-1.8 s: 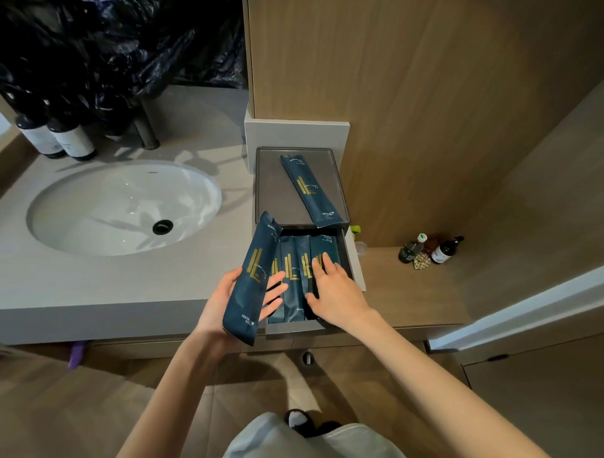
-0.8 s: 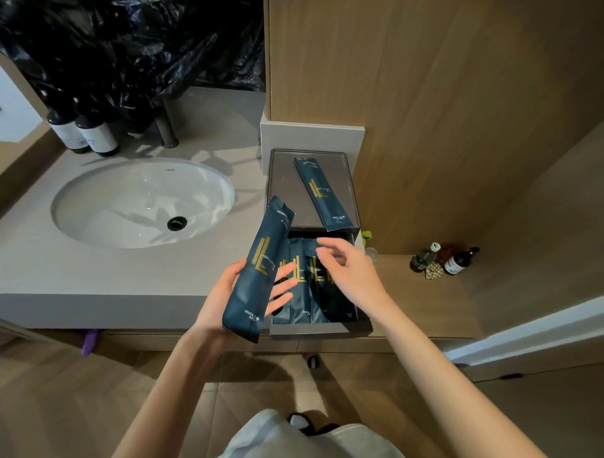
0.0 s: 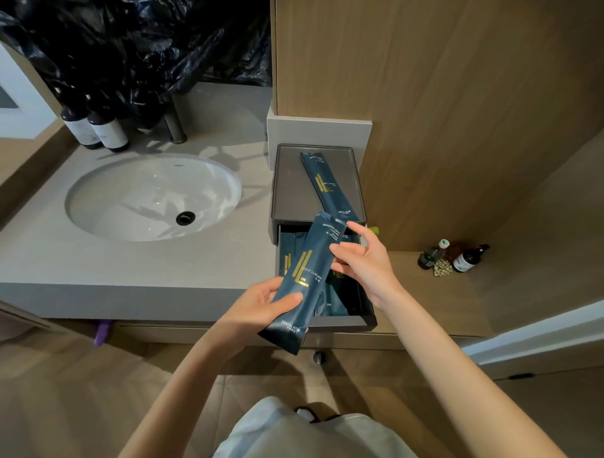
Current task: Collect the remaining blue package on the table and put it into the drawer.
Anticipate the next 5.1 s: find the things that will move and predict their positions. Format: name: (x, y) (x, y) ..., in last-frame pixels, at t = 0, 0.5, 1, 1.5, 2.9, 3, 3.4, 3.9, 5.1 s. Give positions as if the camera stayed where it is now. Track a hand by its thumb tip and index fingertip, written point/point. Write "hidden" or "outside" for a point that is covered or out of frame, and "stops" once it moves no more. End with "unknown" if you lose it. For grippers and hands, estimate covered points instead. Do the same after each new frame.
long blue packet with gold logo: (304, 280) (325, 298) (296, 274) (294, 274) stops
long blue packet with gold logo: (327, 187) (327, 187) (327, 187) (327, 187) (327, 183) (330, 184) (327, 190) (325, 276) (318, 273)
left hand: (304, 294)/(307, 285) (270, 272)/(268, 260) (277, 284)/(270, 265) (282, 295)/(276, 264) (291, 230)/(292, 207) (289, 230)/(292, 207) (294, 210)/(297, 200) (321, 255)/(321, 252) (289, 258)/(284, 236)
right hand: (330, 246)/(343, 223) (334, 280)/(335, 265) (313, 253)/(305, 246) (302, 296)/(298, 256) (321, 210)/(332, 183) (321, 211)/(331, 184) (330, 231)/(336, 197) (327, 279)/(336, 251) (330, 274)/(332, 258)

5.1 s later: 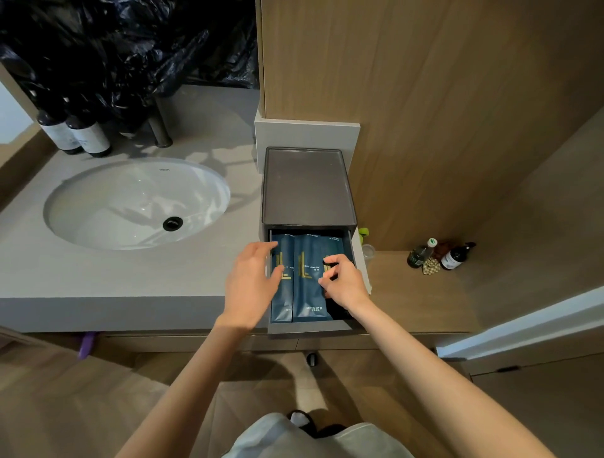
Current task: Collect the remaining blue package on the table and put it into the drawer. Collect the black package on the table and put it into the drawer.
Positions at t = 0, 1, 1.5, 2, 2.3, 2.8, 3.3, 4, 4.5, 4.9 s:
black toothbrush packet: hidden hidden hidden hidden hidden (9, 165) (9, 165) (8, 161) (17, 166) outside
left hand: (281, 264)/(275, 241) (277, 285)/(268, 257) (260, 282)/(253, 260) outside outside outside outside outside outside outside
right hand: (322, 278)/(324, 262) (301, 314)/(293, 254) (295, 278)/(287, 247) (96, 296)/(79, 286) outside outside outside outside/(10, 173) outside/(17, 177) outside

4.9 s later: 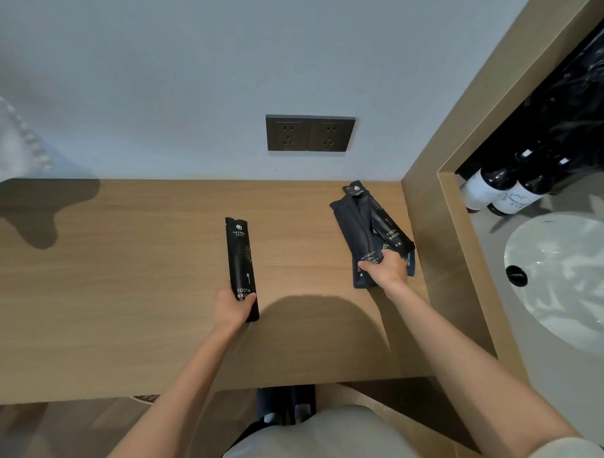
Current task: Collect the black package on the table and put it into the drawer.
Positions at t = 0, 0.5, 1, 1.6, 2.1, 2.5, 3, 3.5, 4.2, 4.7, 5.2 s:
black toothbrush packet: (242, 269) (267, 273) (422, 320) outside outside outside outside outside outside outside outside
black toothbrush packet: (359, 233) (370, 258) (520, 365) outside outside outside outside outside outside outside outside
black toothbrush packet: (365, 244) (373, 274) (469, 356) outside outside outside outside outside outside outside outside
left hand: (253, 295)/(239, 285) (266, 301)/(264, 291) (416, 365)/(417, 325) outside outside outside outside outside outside outside outside
right hand: (359, 262)/(371, 260) (373, 300)/(376, 293) (478, 397)/(487, 381) outside outside outside outside outside outside outside outside

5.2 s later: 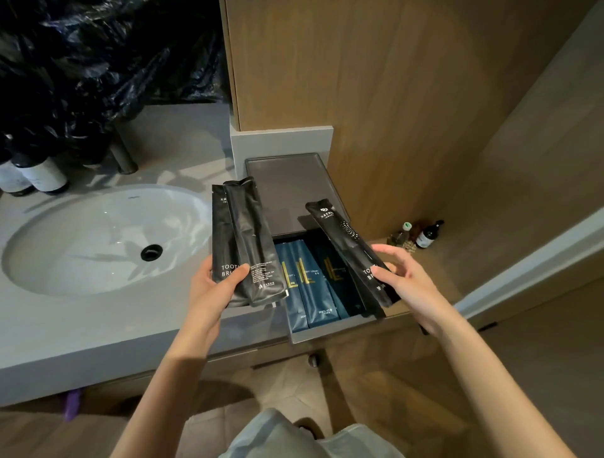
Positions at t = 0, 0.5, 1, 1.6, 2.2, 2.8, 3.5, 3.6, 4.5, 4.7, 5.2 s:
black toothbrush packet: (224, 246) (233, 250) (209, 258) (214, 259) (231, 257) (258, 254) (250, 245) (242, 247) (256, 245) (251, 250) (243, 260)
black toothbrush packet: (352, 253) (377, 301) (310, 292) (297, 294) (284, 301) stops
black toothbrush packet: (254, 242) (277, 255) (249, 261) (246, 262) (261, 262) (311, 257) (284, 255) (279, 256) (302, 290) (343, 298) (321, 288)
left hand: (249, 266)/(238, 251) (258, 271)/(247, 256) (236, 278)/(224, 266) (239, 279)/(229, 264) (256, 280)/(245, 265) (281, 277)/(266, 262) (280, 246)/(270, 240) (275, 247)/(261, 240) (276, 255)/(266, 240) (268, 259)/(259, 246) (260, 269)/(252, 258)
right hand: (370, 270)/(367, 249) (374, 302)/(366, 286) (308, 289)/(307, 269) (300, 309)/(296, 266) (298, 261)/(291, 251) (321, 255)/(319, 255) (303, 267)/(299, 267) (299, 269)/(295, 269) (318, 272)/(315, 271) (352, 279)/(348, 281) (329, 271)/(328, 267)

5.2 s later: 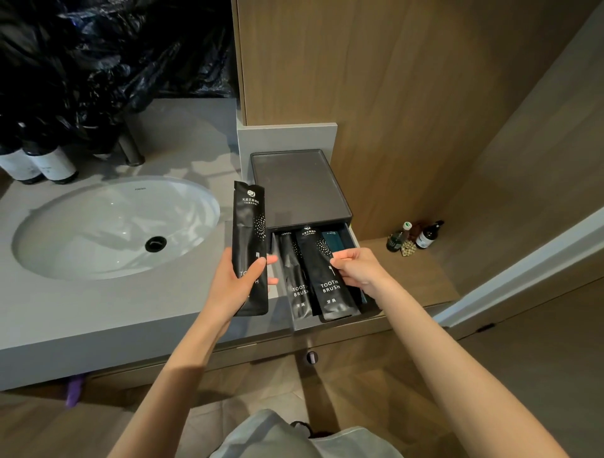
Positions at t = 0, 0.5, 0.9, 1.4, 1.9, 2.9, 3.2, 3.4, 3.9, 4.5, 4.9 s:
black toothbrush packet: (249, 247) (241, 253) (241, 252) (229, 253) (230, 256) (244, 255) (279, 253) (310, 262) (350, 283) (337, 267) (331, 266)
black toothbrush packet: (325, 274) (312, 272) (311, 272) (317, 271) (313, 272) (310, 272) stops
left hand: (265, 257)/(258, 247) (257, 263)/(248, 251) (258, 262)/(249, 252) (246, 262)/(240, 253) (248, 264)/(242, 255) (258, 261)/(252, 252) (271, 251)/(279, 246) (302, 254)/(309, 244) (342, 282)/(340, 294) (325, 270)/(315, 252) (321, 280)/(312, 246)
right hand: (331, 263)/(330, 259) (324, 258)/(321, 257) (297, 290)/(290, 251) (315, 297)/(303, 251) (303, 286)/(297, 258) (300, 278)/(298, 257) (312, 244)/(305, 233) (321, 244)/(322, 230) (355, 272)/(352, 260) (356, 281)/(349, 264) (355, 288)/(338, 254)

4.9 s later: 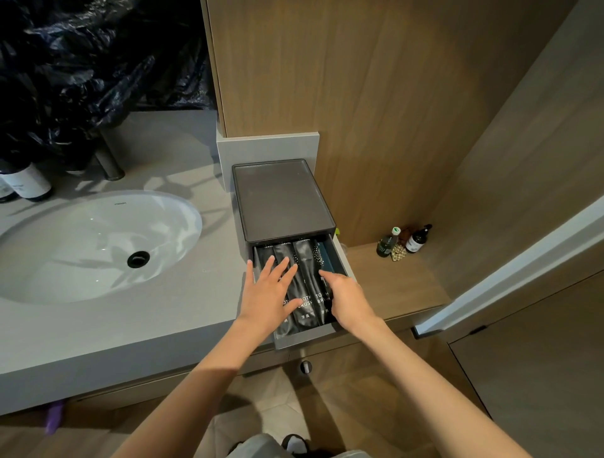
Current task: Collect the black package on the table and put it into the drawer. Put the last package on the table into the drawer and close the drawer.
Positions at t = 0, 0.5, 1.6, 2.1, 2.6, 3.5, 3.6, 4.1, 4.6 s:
black toothbrush packet: (312, 280) (309, 282) hidden (38, 394) hidden hidden hidden hidden hidden
left hand: (304, 294)/(295, 259) (300, 295)/(293, 258) (157, 318)/(145, 279) outside outside outside outside outside outside
right hand: (340, 301)/(322, 265) (315, 290)/(313, 261) (240, 293)/(228, 266) outside outside outside outside outside outside

